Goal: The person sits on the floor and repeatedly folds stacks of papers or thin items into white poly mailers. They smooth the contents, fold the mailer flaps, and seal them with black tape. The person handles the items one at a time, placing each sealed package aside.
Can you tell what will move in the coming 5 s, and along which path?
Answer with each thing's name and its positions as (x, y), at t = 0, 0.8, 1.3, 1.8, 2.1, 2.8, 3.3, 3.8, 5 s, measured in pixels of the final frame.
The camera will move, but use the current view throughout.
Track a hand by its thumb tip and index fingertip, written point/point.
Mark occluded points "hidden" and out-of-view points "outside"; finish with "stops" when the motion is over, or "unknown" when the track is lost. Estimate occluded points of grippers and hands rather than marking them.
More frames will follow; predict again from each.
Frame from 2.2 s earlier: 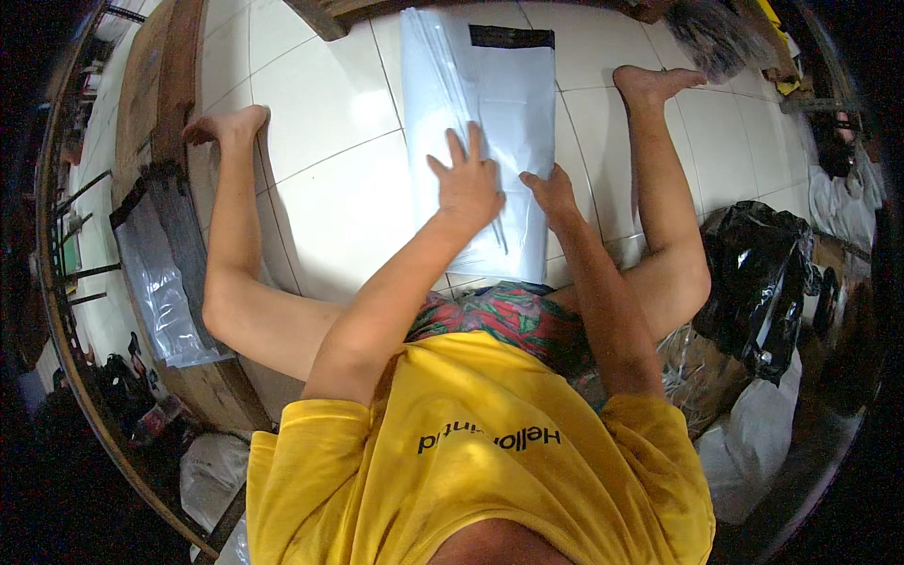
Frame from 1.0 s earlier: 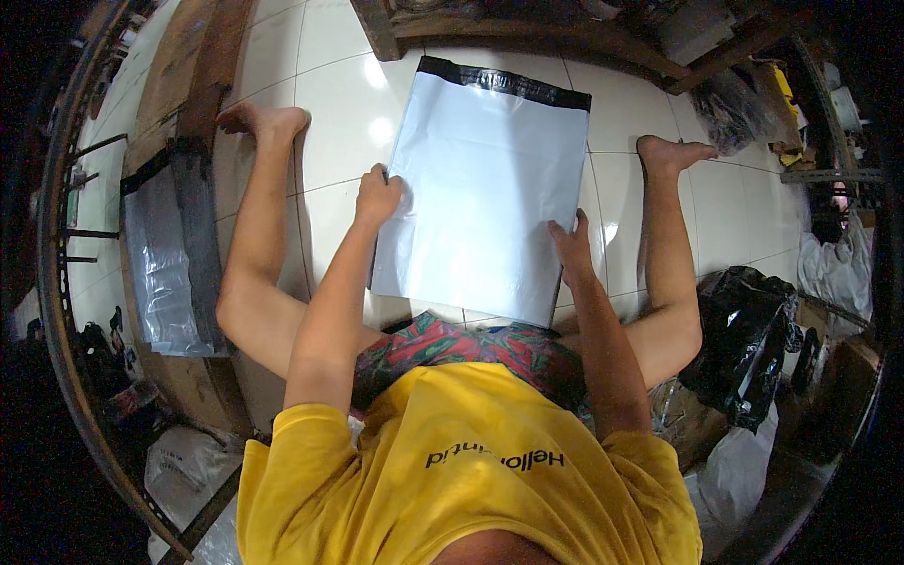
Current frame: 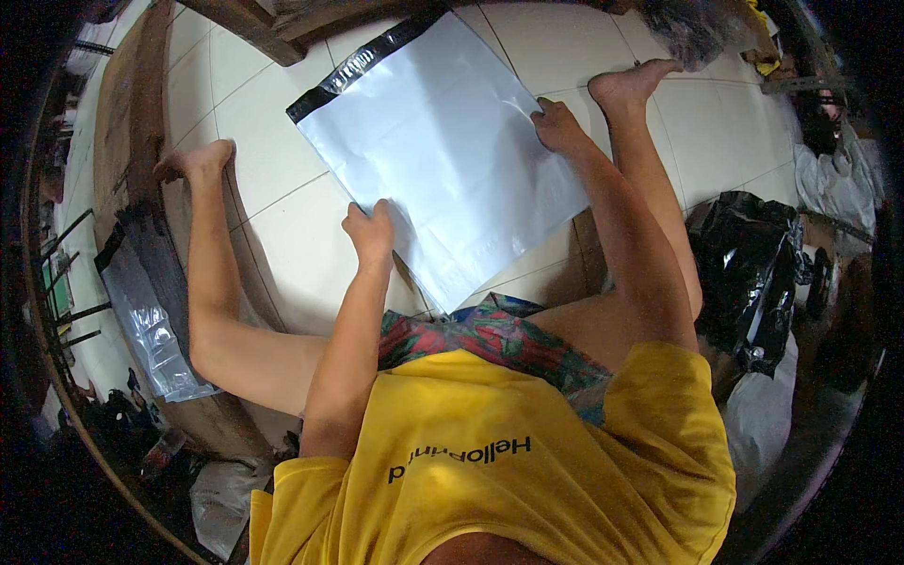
bunch of white poly mailers with black flaps: (441, 158) (438, 156) (415, 169) (416, 166) (424, 163) (419, 166) (416, 166) (427, 183) (415, 181)
left hand: (381, 202)/(363, 201) (372, 206)/(364, 200) (399, 252)/(404, 252) (372, 251)/(380, 255) (266, 184)/(263, 183) (293, 161)/(288, 162) (290, 164)/(290, 159) (308, 216)/(297, 205) (293, 228)/(279, 208)
right hand: (532, 116)/(534, 104) (534, 122)/(531, 106) (462, 84)/(447, 77) (471, 92)/(467, 79) (542, 153)/(565, 148) (524, 191)/(536, 189) (522, 186)/(541, 172) (543, 168)/(554, 147) (524, 171)/(538, 156)

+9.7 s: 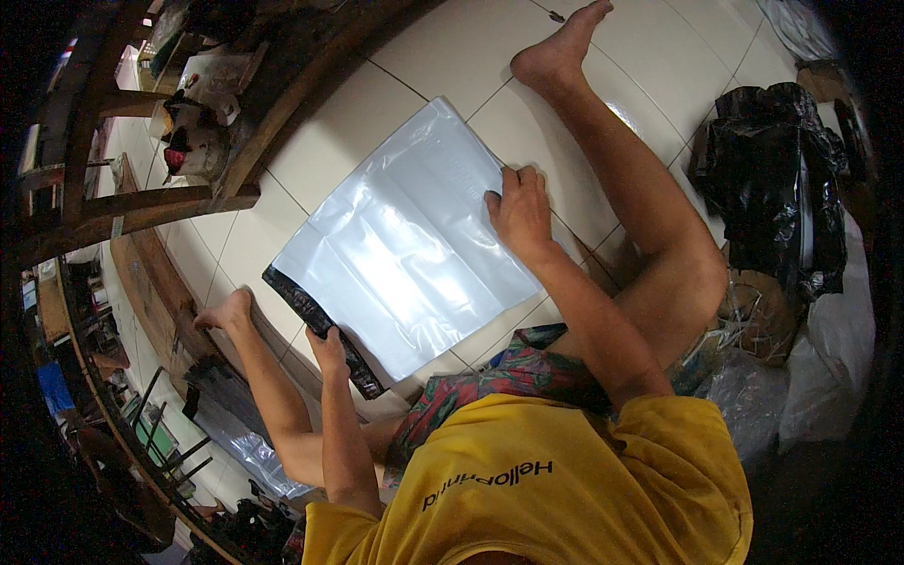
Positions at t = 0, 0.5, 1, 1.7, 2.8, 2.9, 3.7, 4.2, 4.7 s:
bunch of white poly mailers with black flaps: (407, 250) (408, 248) (412, 250) (396, 184) (404, 177) (407, 174) (405, 174) (402, 175) (421, 187)
left hand: (333, 329)/(318, 319) (334, 329)/(316, 318) (336, 328)/(319, 316) (327, 263)/(306, 256) (482, 227)/(442, 190) (511, 211)/(478, 171) (441, 230)/(439, 213) (423, 248)/(420, 229) (363, 260)/(354, 252)
right hand: (493, 196)/(505, 172) (491, 198)/(500, 182) (492, 198)/(507, 179) (506, 67)/(523, 53) (532, 103)/(528, 68) (534, 124)/(519, 91) (522, 198)/(488, 177) (533, 162)/(514, 150) (524, 108)/(508, 91)

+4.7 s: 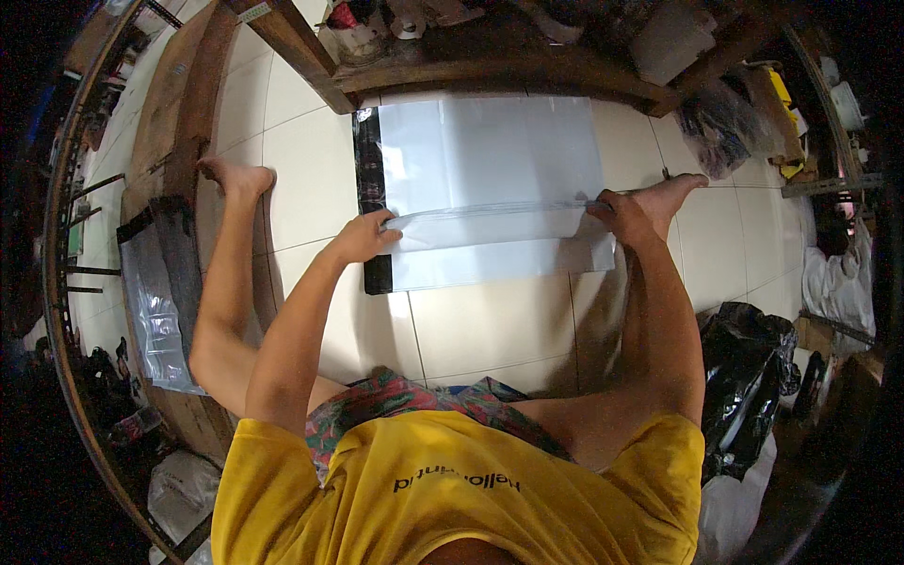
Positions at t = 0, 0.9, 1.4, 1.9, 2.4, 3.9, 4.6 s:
bunch of white poly mailers with black flaps: (487, 215) (479, 207) (476, 193) (479, 150) (481, 125) (289, 235) (289, 181)
left hand: (398, 234)/(389, 221) (432, 245)/(432, 216) (444, 212)/(447, 187) (454, 167)/(463, 133) (459, 138)/(454, 114) (337, 314)/(261, 267) (342, 272)/(306, 247)
right hand: (599, 217)/(596, 196) (559, 217)/(549, 196) (590, 183)/(605, 152) (566, 156)/(567, 127) (522, 145)/(513, 113) (293, 361)/(265, 252) (232, 309)/(211, 228)

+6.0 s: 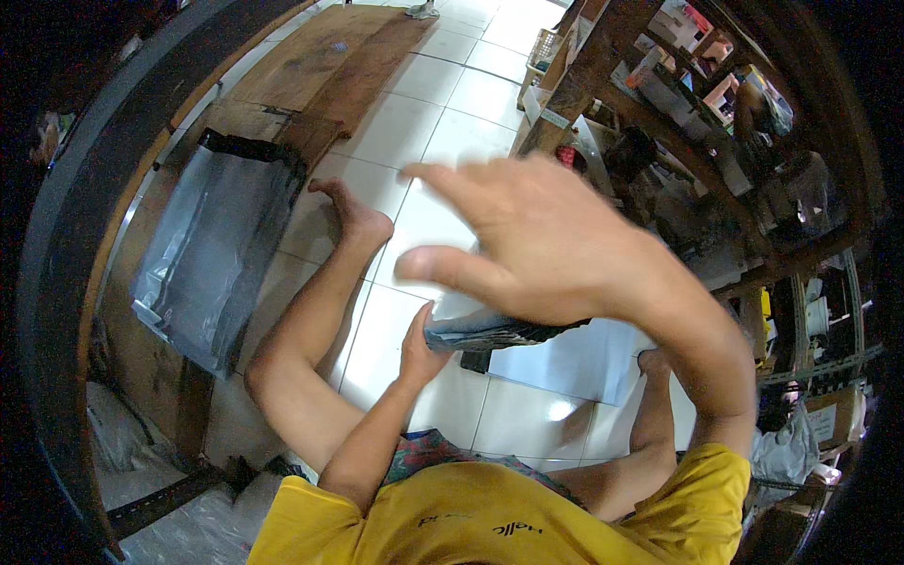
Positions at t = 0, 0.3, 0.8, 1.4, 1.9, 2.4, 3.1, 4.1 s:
bunch of white poly mailers with black flaps: (492, 325) (501, 292) (497, 303) (498, 311) (492, 278) (495, 273) (483, 276) (480, 250)
left hand: (456, 346)/(428, 303) (452, 338)/(414, 296) (454, 342)/(409, 300) (460, 339)/(416, 294) (456, 335)/(407, 295) (461, 331)/(410, 289) (460, 334)/(412, 291) (446, 323)/(417, 275)
right hand: (419, 259)/(437, 173) (418, 212)/(436, 134) (390, 219)/(410, 132) (386, 224)/(403, 149) (389, 172)/(415, 89) (427, 157)/(455, 90) (401, 175)/(403, 85) (523, 191)/(452, 175)

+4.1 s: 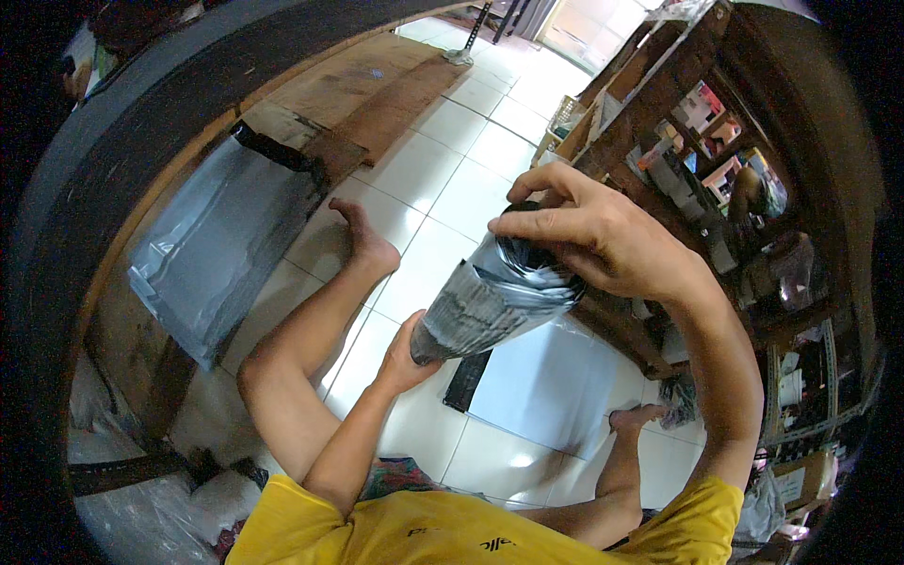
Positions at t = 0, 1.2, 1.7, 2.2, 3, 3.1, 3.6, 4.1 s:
bunch of white poly mailers with black flaps: (492, 297) (489, 317) (496, 334) (498, 306) (500, 301) (501, 300) (497, 303) (494, 318)
right hand: (550, 251)/(500, 228) (533, 261)/(502, 249) (532, 285)/(503, 277) (530, 226)/(513, 207) (531, 236)/(509, 202) (528, 240)/(508, 215) (534, 250)/(518, 233) (540, 286)/(521, 273)

